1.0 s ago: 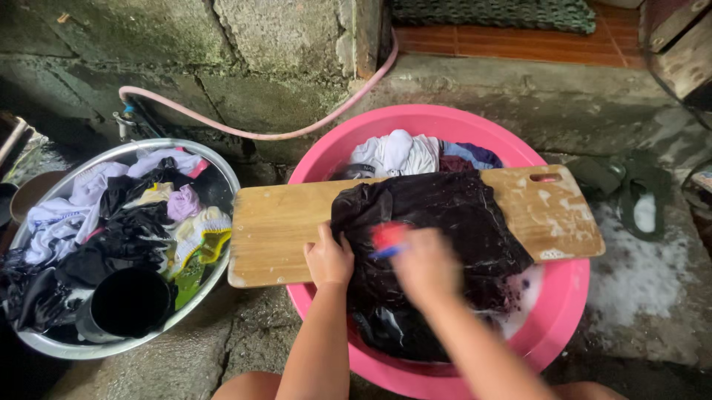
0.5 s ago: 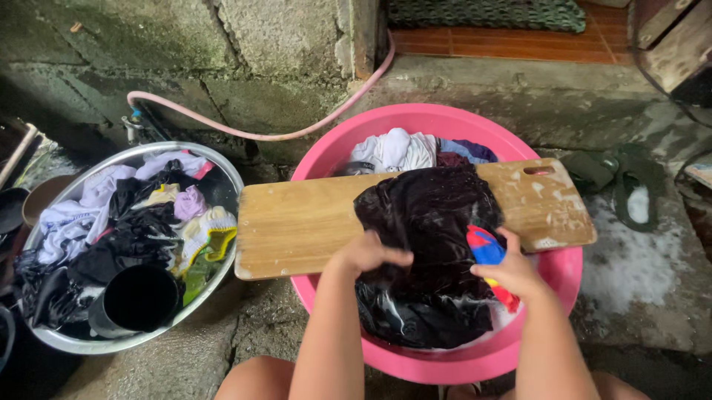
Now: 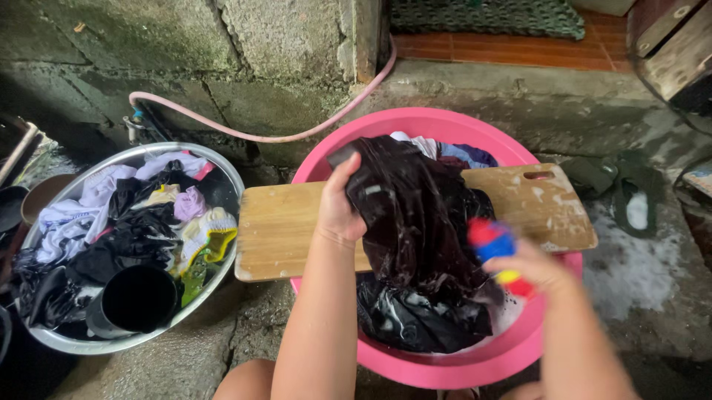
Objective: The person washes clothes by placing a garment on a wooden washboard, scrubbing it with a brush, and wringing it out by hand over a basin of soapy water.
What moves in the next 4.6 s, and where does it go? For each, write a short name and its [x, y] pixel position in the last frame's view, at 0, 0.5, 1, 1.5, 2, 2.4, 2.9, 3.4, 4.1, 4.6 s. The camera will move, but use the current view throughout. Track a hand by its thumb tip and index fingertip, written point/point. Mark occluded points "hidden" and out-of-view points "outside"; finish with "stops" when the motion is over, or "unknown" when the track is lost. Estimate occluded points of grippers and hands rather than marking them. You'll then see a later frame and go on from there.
black garment: [416, 220] [423, 228] [421, 228] [421, 227] [437, 214] [436, 226] [428, 185] [427, 211] [437, 264] [421, 254]
red, blue and yellow scrubber: [497, 253] [508, 162] [498, 180] [502, 184] [512, 164] stops
wooden washboard: [414, 222] [414, 222] [414, 222] [414, 222] [414, 222] [418, 224] [409, 181] stops
left hand: [353, 157]/[381, 154] [348, 206]/[328, 191] [338, 240]/[334, 226] [339, 240]/[334, 228] [416, 209]/[422, 201] [412, 278]/[412, 239] [396, 227]/[397, 191] [388, 219]/[386, 202] [431, 292]/[435, 256] [420, 268]/[419, 242]
right hand: [492, 268]/[495, 233] [486, 167]/[523, 143] [493, 184]/[501, 165] [495, 190]/[502, 168] [447, 205]/[446, 206] [468, 239]/[472, 216] [450, 197]/[458, 177] [433, 260]/[435, 244] [452, 270]/[455, 245] [435, 259]/[438, 236]

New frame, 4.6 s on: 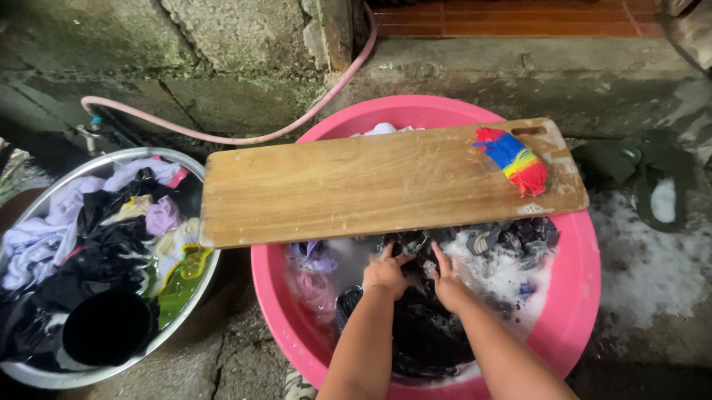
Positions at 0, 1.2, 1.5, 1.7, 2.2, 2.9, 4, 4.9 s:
black garment: [416, 267] [458, 236] [430, 231] [424, 178] [415, 229] [431, 232] [454, 216] [428, 187]
left hand: [413, 285]/[413, 254] [397, 169]/[386, 166] [458, 230]/[417, 137] [435, 275]/[348, 182] [385, 206]/[390, 189] [452, 257]/[429, 198] [462, 301]/[427, 195] [464, 268]/[442, 210]
right hand: [434, 271]/[437, 244] [511, 208]/[542, 140] [463, 132]/[492, 107] [507, 109]/[497, 90] [467, 256]/[497, 175] [415, 271]/[435, 211] [426, 236]/[461, 184] [410, 264]/[418, 235]

